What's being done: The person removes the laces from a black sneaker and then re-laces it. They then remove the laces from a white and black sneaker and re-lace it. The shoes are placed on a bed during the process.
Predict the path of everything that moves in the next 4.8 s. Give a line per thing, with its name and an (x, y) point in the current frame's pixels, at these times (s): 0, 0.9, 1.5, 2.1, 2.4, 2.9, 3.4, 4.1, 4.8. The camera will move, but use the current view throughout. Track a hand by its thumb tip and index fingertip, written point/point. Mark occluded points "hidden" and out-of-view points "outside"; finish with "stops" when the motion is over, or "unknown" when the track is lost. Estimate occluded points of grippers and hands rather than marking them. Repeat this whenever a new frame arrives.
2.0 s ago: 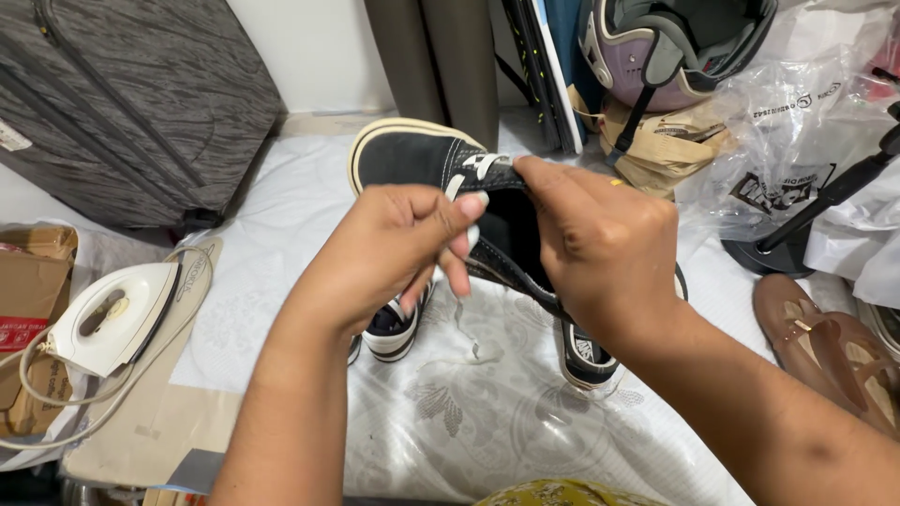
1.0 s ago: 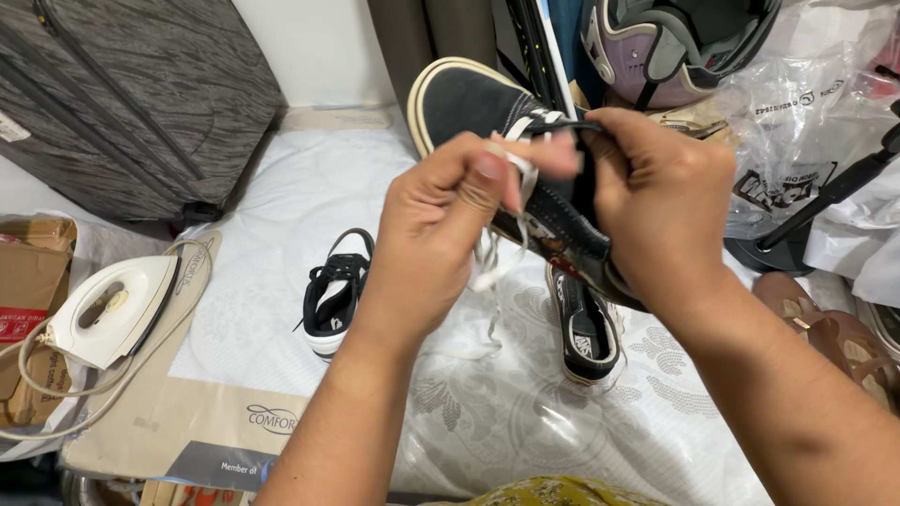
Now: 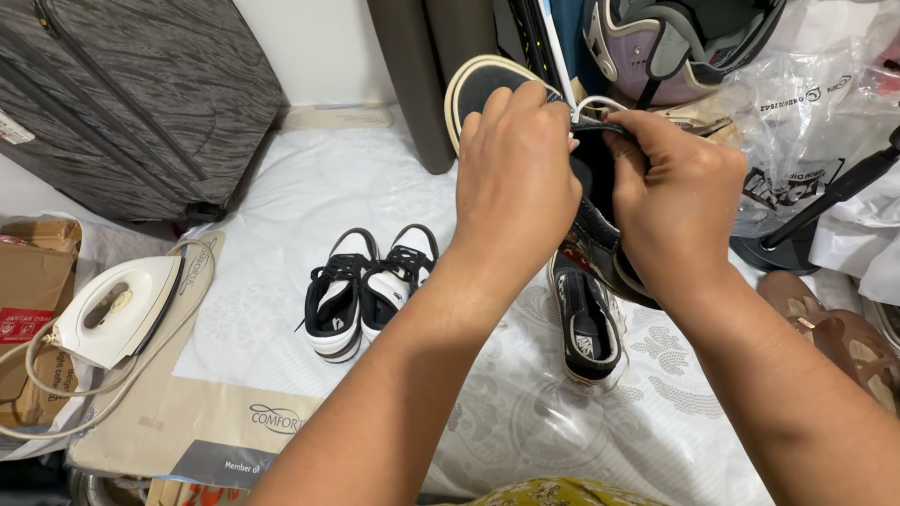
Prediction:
black Vans sneaker: (588, 190) (563, 169) (568, 166) (580, 163) (583, 186) (570, 182) (552, 186) (506, 150) (470, 146)
white shoelace: (584, 112) (527, 143) (547, 126) (558, 127) (575, 134) (559, 137) (561, 143) (491, 115) (459, 112)
left hand: (560, 148)/(564, 144) (528, 199)/(495, 201) (512, 186)/(500, 175) (535, 190)/(528, 183) (525, 193)/(521, 185) (515, 200)/(509, 188) (497, 207)/(491, 190) (449, 179)/(455, 154) (415, 185)/(411, 153)
right hand: (609, 126)/(612, 116) (613, 151)/(620, 152) (623, 158)/(630, 157) (593, 134)/(595, 121) (612, 147)/(612, 148) (599, 141)/(608, 154) (607, 156)/(606, 159) (521, 127)/(537, 117) (564, 131)/(573, 121)

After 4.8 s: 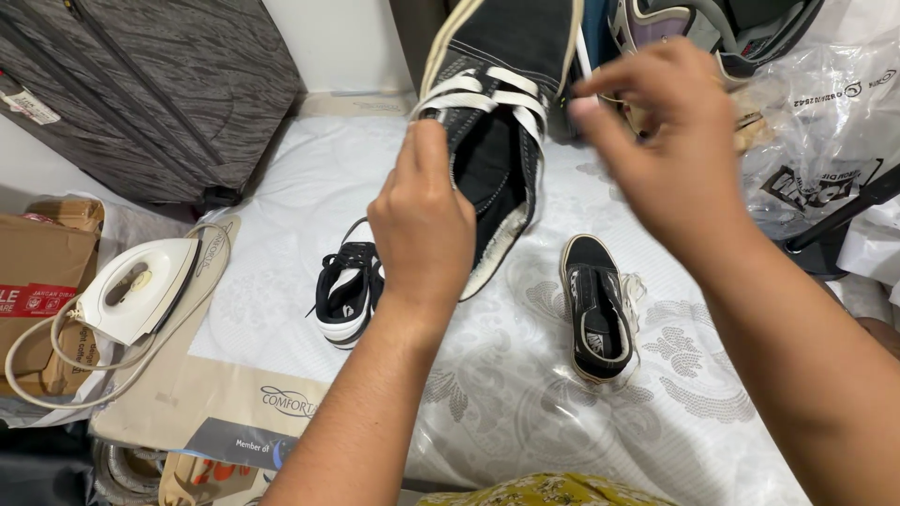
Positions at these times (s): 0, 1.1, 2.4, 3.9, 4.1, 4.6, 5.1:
black Vans sneaker: (495, 134) (523, 143) (521, 148) (558, 190) (559, 180) (631, 196) (618, 170)
white shoelace: (485, 98) (512, 116) (515, 114) (530, 153) (532, 139) (501, 164) (598, 158)
left hand: (438, 172)/(435, 139) (472, 178)/(472, 152) (488, 183)/(467, 161) (536, 135)/(512, 162) (522, 86)/(531, 132) (316, 93)/(329, 132) (597, 157)/(559, 162)
right hand: (593, 120)/(604, 110) (530, 121)/(544, 113) (560, 150)/(579, 158) (605, 153)/(623, 151) (608, 144)/(634, 150) (679, 155)/(703, 161) (670, 140)/(696, 154)

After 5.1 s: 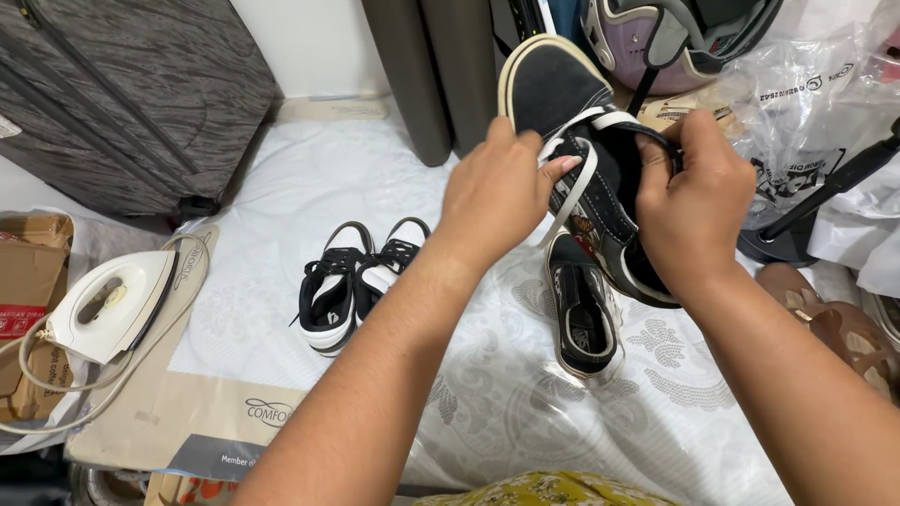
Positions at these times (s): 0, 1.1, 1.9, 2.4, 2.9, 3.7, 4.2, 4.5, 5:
black Vans sneaker: (593, 169) (549, 194) (558, 190) (548, 197) (571, 178) (538, 240) (496, 259) stops
white shoelace: (574, 157) (522, 155) (486, 183) (512, 134) (479, 188) (512, 266) (540, 242) (533, 234) (550, 254)
left hand: (572, 157)/(536, 162) (539, 164)/(490, 137) (461, 122)/(468, 140) (524, 129)/(509, 125) (525, 193)/(499, 207) (505, 193)/(518, 213) (529, 196)/(534, 203) (520, 198)/(530, 197) (508, 222)/(505, 214)
right hand: (643, 138)/(669, 151) (587, 158)/(606, 161) (603, 153)/(623, 158) (585, 165)/(602, 164) (615, 138)/(639, 145) (563, 244)/(572, 244) (552, 201)/(538, 207) (538, 244)/(533, 245) (590, 255)/(607, 217)

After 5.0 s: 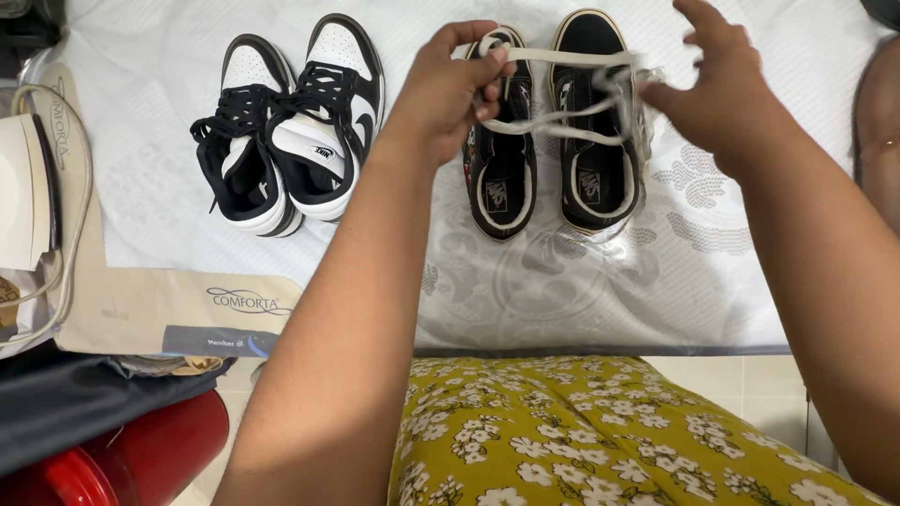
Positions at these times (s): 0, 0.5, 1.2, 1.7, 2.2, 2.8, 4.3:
black Vans sneaker: (501, 138) (501, 138) (501, 138) (501, 138) (504, 115) (442, 123) (478, 122)
white shoelace: (570, 96) (541, 122) (590, 74) (497, 156) (551, 145) (551, 137) (528, 128)
left hand: (504, 49)/(495, 30) (471, 50)/(471, 48) (648, 125)/(615, 74) (413, 4)/(468, 51) (483, 66)/(468, 68) (429, 172)/(423, 157) (470, 159)/(449, 148)
right hand: (632, 91)/(666, 15) (594, 109)/(594, 129) outside/(648, 15) (565, 134)/(551, 138) (554, 146)/(534, 164) (542, 128)/(534, 130) (626, 125)/(626, 79)

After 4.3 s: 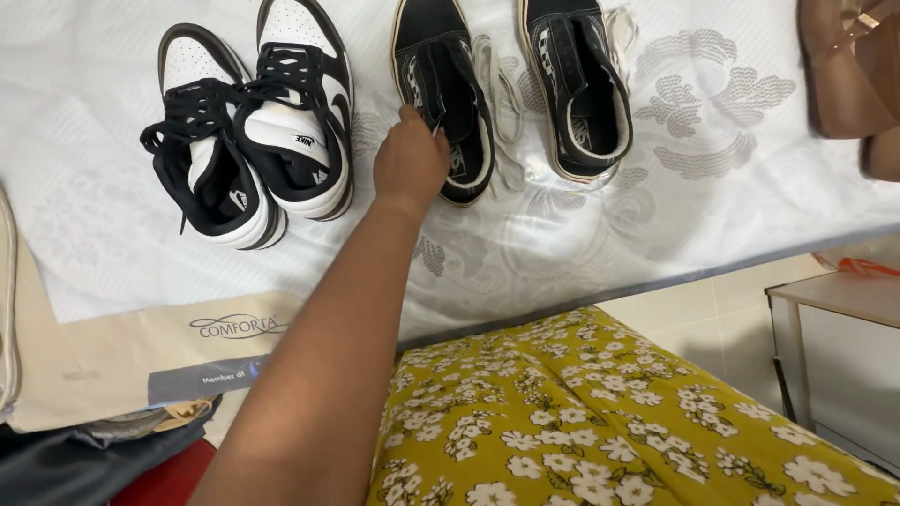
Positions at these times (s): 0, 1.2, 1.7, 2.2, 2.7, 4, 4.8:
black Vans sneaker: (444, 91) (414, 103) (406, 225) stops
white and black Nike sneaker: (297, 107) (297, 107) (284, 104) (257, 125) (284, 134) (310, 136) (305, 136)
black shoelace: (287, 73) (287, 73) (287, 73) (237, 103) (269, 111) (302, 95) (200, 117)
left hand: (440, 135)/(416, 127) (349, 139)/(335, 120) (312, 112)/(321, 129) (298, 132)/(330, 167) (297, 135)/(298, 134) (339, 115)/(316, 98) (145, 33)/(161, 78)
right hand: (608, 64)/(597, 12) (471, 207)/(460, 178) (340, 155)/(371, 117) (393, 142)/(388, 127) (331, 118)/(333, 105) (355, 16)/(345, 25) (365, 165)/(387, 145)

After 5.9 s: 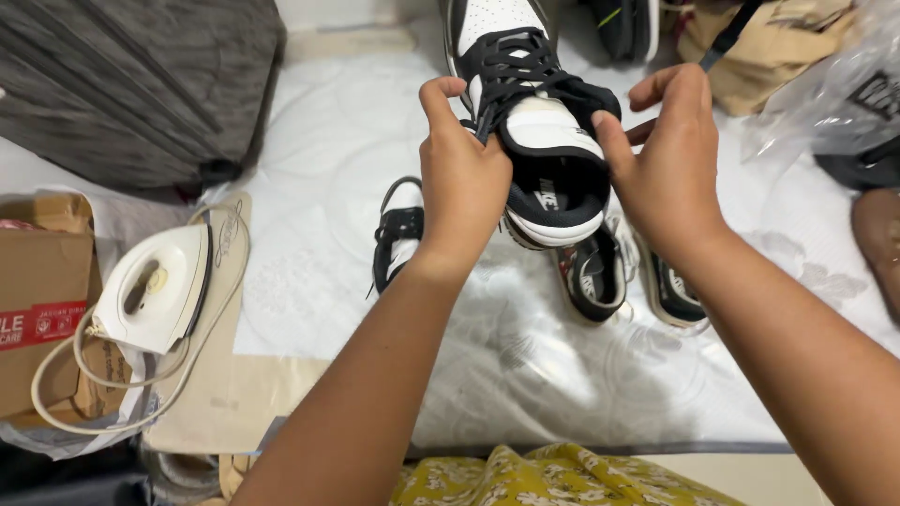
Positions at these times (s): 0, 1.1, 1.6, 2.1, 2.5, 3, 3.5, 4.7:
white and black Nike sneaker: (532, 112) (628, 79) (635, 69) outside outside outside outside outside
black shoelace: (515, 70) (626, 13) (647, 28) outside outside outside outside outside
left hand: (497, 132)/(460, 90) (682, 130)/(660, 125) (640, 138)/(606, 125) (725, 106)/(754, 80) (716, 115)/(666, 129) outside (602, 162)/(547, 92) (406, 121)/(297, 74)
right hand: (598, 119)/(633, 102) (717, 109)/(739, 74) (747, 67)/(769, 40) (792, 58)/(841, 12) outside outside outside outside

